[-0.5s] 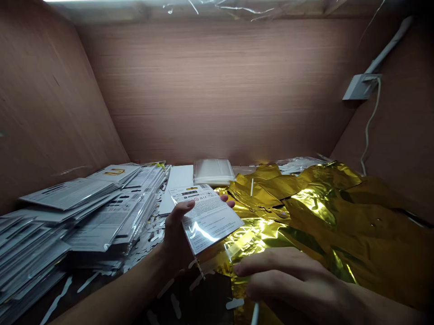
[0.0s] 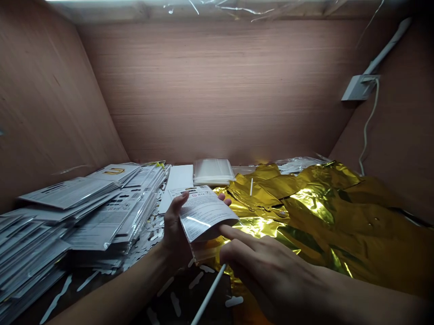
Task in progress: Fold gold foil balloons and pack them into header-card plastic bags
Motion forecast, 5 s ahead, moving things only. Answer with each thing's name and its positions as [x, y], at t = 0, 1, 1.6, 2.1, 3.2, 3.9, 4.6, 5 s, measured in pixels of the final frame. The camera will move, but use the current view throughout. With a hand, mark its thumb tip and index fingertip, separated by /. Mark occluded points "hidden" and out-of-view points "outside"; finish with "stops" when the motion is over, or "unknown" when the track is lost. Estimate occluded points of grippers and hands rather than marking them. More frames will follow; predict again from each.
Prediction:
clear plastic bag with printed header card: [205, 214] [203, 214] [201, 214] [200, 212] [196, 211] [207, 227] [224, 229] [225, 226]
white plastic straw: [210, 293] [201, 295] [206, 299] [249, 229] [245, 213] hidden hidden hidden
left hand: [191, 191]/[215, 190] [189, 192]/[215, 187] [189, 192]/[210, 186] [184, 190]/[209, 183] [183, 192]/[206, 185] [201, 214]/[231, 197] [223, 233]/[223, 224] [221, 250]/[223, 244]
right hand: [235, 264]/[233, 275] [232, 293]/[218, 274] [225, 294]/[222, 286] [284, 230]/[274, 234] [265, 229]/[270, 245] [265, 234]/[244, 219] [247, 242]/[243, 246] [223, 273]/[226, 288]

